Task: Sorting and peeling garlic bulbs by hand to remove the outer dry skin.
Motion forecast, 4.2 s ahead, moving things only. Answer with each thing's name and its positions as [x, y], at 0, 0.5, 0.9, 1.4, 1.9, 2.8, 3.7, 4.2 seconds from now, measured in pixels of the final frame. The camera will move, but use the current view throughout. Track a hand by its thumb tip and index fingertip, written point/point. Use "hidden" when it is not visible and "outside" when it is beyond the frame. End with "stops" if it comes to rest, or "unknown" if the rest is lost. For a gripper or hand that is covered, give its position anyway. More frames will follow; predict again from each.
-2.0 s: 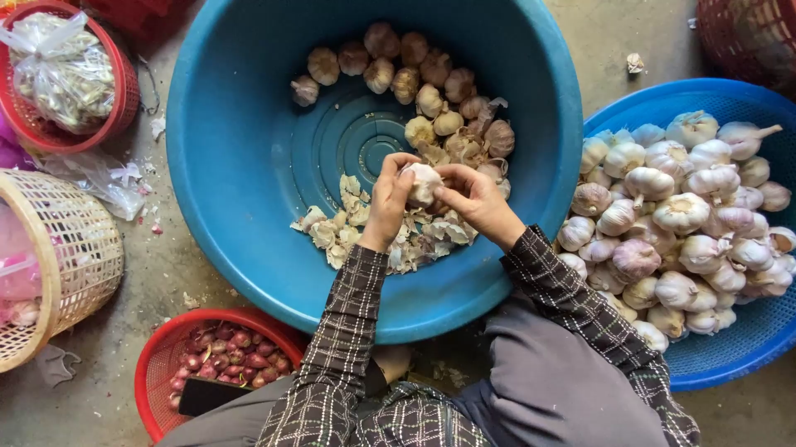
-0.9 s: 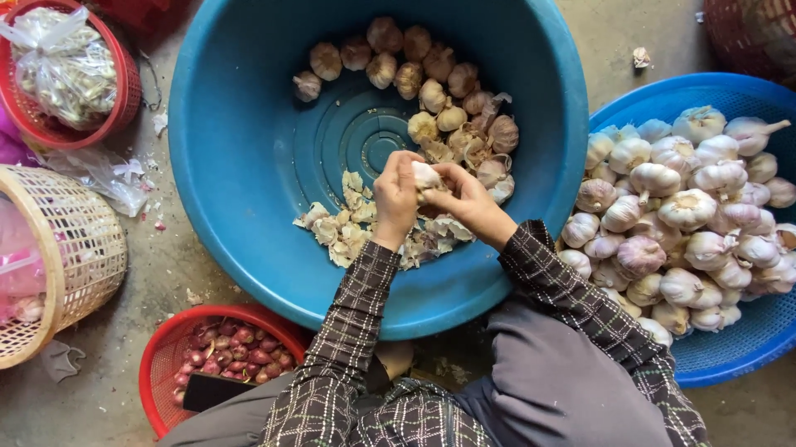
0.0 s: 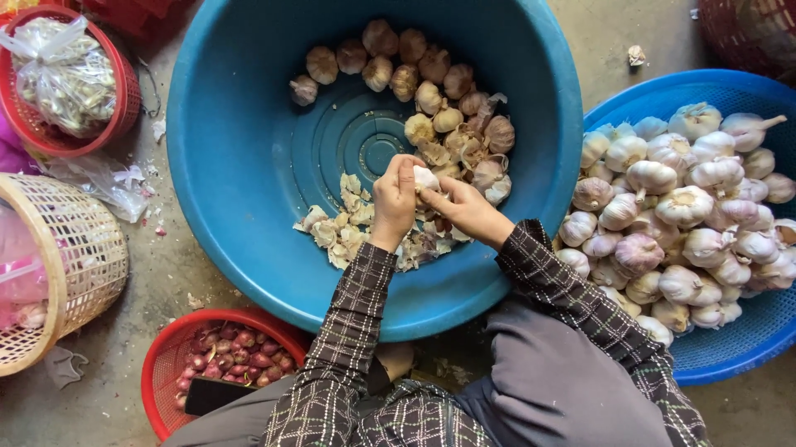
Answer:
white garlic bulb: [424, 180] [418, 185] [420, 187] [382, 167] [505, 165] hidden hidden hidden
white garlic bulb with stem: [448, 120] [448, 120] [448, 120] [448, 120] [447, 137] [445, 166] [447, 167] [439, 163]
left hand: [405, 161]/[423, 168] [399, 160]/[424, 168] [402, 158]/[427, 166] [367, 140]/[384, 153] [434, 139]/[447, 109] [418, 171]/[432, 150] [441, 179]/[431, 161] [430, 171]/[422, 159]
right hand: [422, 190]/[426, 201] [430, 191]/[436, 202] [429, 186]/[433, 202] [407, 267]/[407, 266] [534, 137]/[492, 140] [458, 174]/[447, 152] [450, 182]/[460, 172] [438, 189]/[445, 198]

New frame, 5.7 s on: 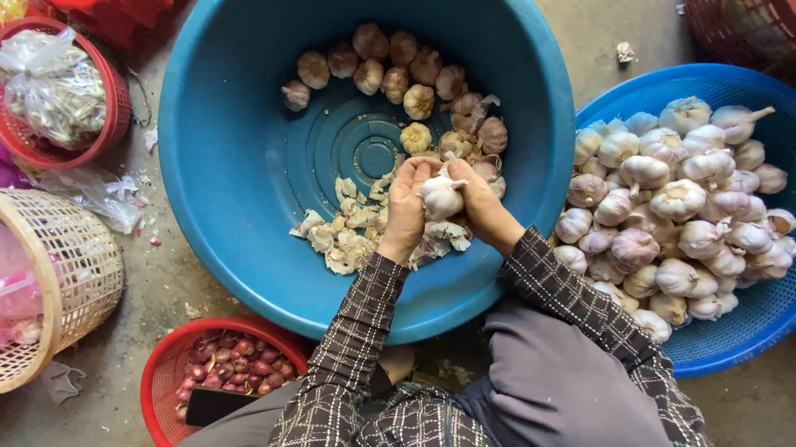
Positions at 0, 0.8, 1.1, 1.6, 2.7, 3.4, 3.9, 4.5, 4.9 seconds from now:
white garlic bulb with stem: [442, 196] [426, 181] [450, 196] [641, 220] stops
yellowish garlic bulb: [415, 138] [415, 138] [415, 138] [416, 133] [453, 169] [445, 177] [449, 188] [438, 180] [424, 182]
left hand: [424, 163]/[438, 163] [447, 188]/[437, 156] [404, 174]/[414, 171] [423, 150]/[413, 129] [442, 187]/[439, 164] [416, 180]/[416, 182] [427, 187]/[439, 178] [414, 182]/[417, 169] [403, 167]/[413, 154]
right hand: [448, 157]/[439, 173] [442, 169]/[451, 146] [461, 160]/[432, 163] [460, 169]/[447, 162] [442, 177]/[448, 161] [461, 165]/[454, 171] [466, 165]/[458, 178] [450, 176]/[439, 163] [450, 173]/[438, 162]

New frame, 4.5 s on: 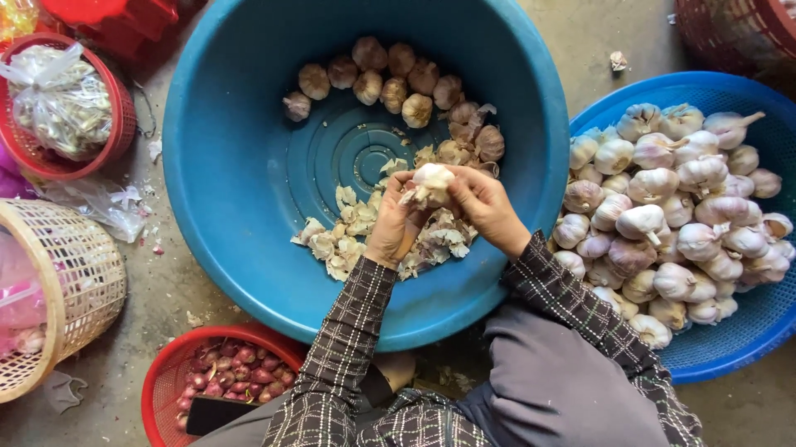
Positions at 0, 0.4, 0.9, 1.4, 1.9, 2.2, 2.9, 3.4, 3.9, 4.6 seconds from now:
yellowish garlic bulb: [433, 184] [419, 186] [433, 182] [438, 183] [447, 186] [441, 179] [524, 151] [723, 162] [734, 172] [662, 130]
white garlic bulb: hidden hidden hidden hidden hidden hidden hidden [455, 204] [446, 178] [446, 194]
left hand: [412, 187]/[415, 174] [401, 172]/[410, 159] [442, 192]/[448, 169] [392, 168]/[409, 170] [450, 205]/[450, 206] [421, 185]/[430, 160] [449, 170]/[448, 147] [471, 221]/[459, 185] [454, 197]/[430, 142] [437, 176]/[456, 165]
right hand: [448, 180]/[437, 167] [448, 177]/[436, 166] [449, 180]/[444, 182] [455, 171]/[438, 166] [467, 165]/[437, 169] [457, 174]/[447, 155] [514, 155]/[502, 162] [712, 171]/[690, 173] [742, 178]/[705, 165] [605, 165]/[606, 141]

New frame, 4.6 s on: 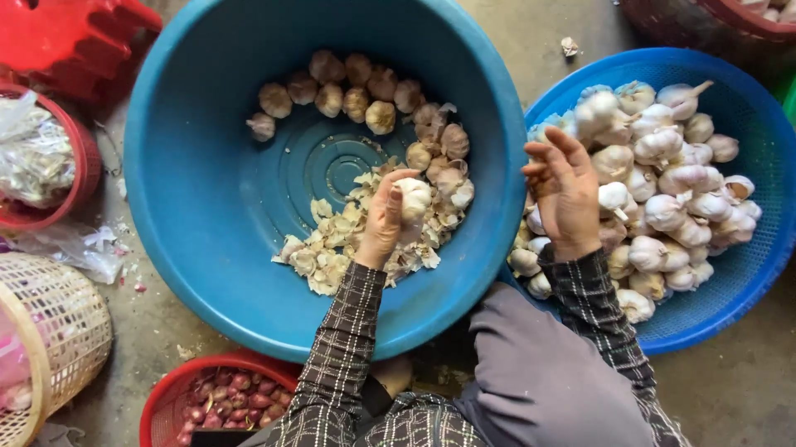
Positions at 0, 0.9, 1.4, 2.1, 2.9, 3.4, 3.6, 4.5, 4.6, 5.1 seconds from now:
white garlic bulb: [409, 199] [432, 188] [430, 207] [438, 211] [407, 183] [410, 185] [409, 193] [419, 199] [432, 186] [482, 200]
left hand: [396, 182]/[416, 169] [434, 212]/[414, 157] [395, 191]/[421, 165] [404, 207]/[411, 158] [398, 185]/[393, 166] [409, 192]/[395, 168] [400, 188]/[393, 177] [401, 197]/[408, 183] [395, 186]/[403, 172] [427, 228]/[433, 207]
right hand: [556, 152]/[553, 128] [540, 114]/[519, 110] [420, 208]/[413, 178] [448, 176]/[424, 186] [421, 202]/[417, 167] [420, 198]/[417, 186] [422, 198]/[417, 194] [428, 191]/[412, 174] [442, 176]/[424, 160] unknown

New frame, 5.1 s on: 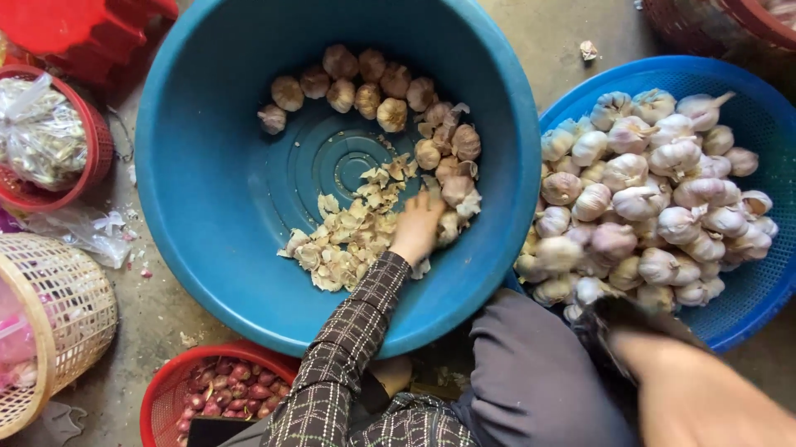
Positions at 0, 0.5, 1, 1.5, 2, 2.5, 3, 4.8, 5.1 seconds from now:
white garlic bulb: [490, 200] [549, 219] hidden hidden hidden hidden hidden hidden hidden
pinkish garlic bulb: [456, 190] [454, 196] [422, 173] [414, 185] [410, 187] [424, 191] [590, 34] hidden hidden
tan garlic bulb: [427, 154] [427, 154] [427, 154] [427, 154] [427, 154] [427, 154] hidden [426, 155] [423, 174]
left hand: [433, 225]/[440, 205] [454, 228]/[461, 188] [411, 166]/[412, 169] [401, 191]/[404, 160] [389, 182]/[401, 161] [416, 186]/[420, 157] [439, 242]/[453, 217] [434, 178]/[433, 139] [426, 177]/[417, 149]

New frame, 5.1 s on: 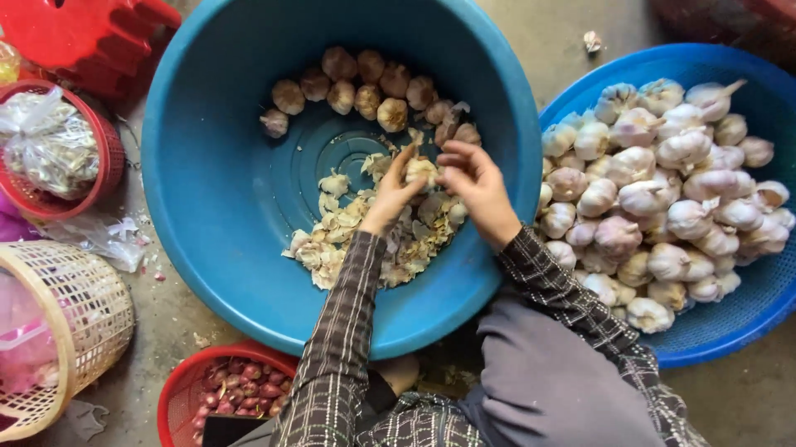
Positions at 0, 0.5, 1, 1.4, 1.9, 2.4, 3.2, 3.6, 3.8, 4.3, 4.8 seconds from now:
tan garlic bulb: [420, 173] [421, 178] [417, 184] [424, 191] hidden hidden hidden hidden hidden hidden hidden
cream garlic bulb: [393, 114] [393, 114] [393, 114] [393, 114] [414, 134] [405, 194] [405, 193] [422, 208] [424, 210] [408, 202] [573, 68]
brownish garlic bulb: [368, 101] [368, 101] [368, 101] [368, 101] [385, 113] [380, 124] [380, 124] [380, 124] [380, 124] [380, 124] [402, 116]
left hand: [424, 175]/[414, 147] [400, 174]/[415, 184] [394, 174]/[409, 193] [430, 198]/[430, 190] [420, 149]/[419, 129] [385, 170]/[414, 181] [387, 179]/[410, 177] [414, 190]/[441, 201] [410, 195]/[442, 194] [392, 179]/[423, 199] [419, 151]/[422, 132]
right hand: [445, 169]/[447, 140] [434, 167]/[422, 173] [426, 177]/[421, 184] [429, 192]/[428, 189] [508, 105]/[492, 89] [427, 178]/[412, 175] [443, 170]/[429, 169] [421, 193]/[414, 180] [436, 177]/[416, 178] [436, 196]/[433, 162] [589, 49]/[559, 55]

